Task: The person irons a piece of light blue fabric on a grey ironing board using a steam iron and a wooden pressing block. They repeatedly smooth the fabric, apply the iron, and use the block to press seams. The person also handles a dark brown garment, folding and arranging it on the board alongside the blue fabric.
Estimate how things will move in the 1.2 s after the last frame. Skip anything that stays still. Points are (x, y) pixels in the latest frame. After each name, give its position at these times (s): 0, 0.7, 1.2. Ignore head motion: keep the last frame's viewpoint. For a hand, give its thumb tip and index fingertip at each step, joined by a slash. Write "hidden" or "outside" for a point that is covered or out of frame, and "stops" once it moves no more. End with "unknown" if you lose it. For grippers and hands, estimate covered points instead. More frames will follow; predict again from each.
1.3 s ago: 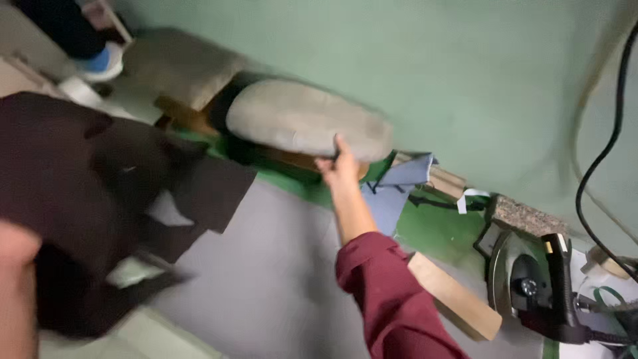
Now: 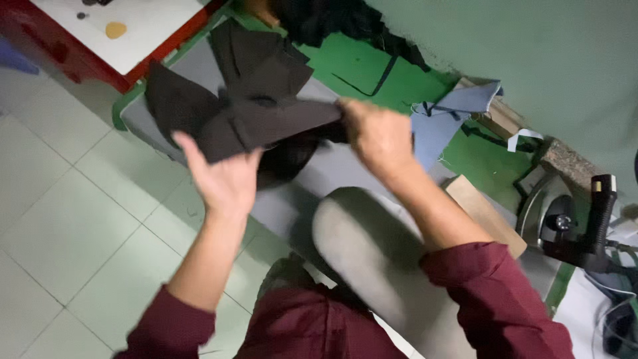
dark brown trousers: (249, 110) (337, 226) (375, 250)
left hand: (172, 141)/(216, 109) outside outside
right hand: (350, 123)/(340, 111) (481, 224)/(476, 214) (536, 293)/(532, 274)

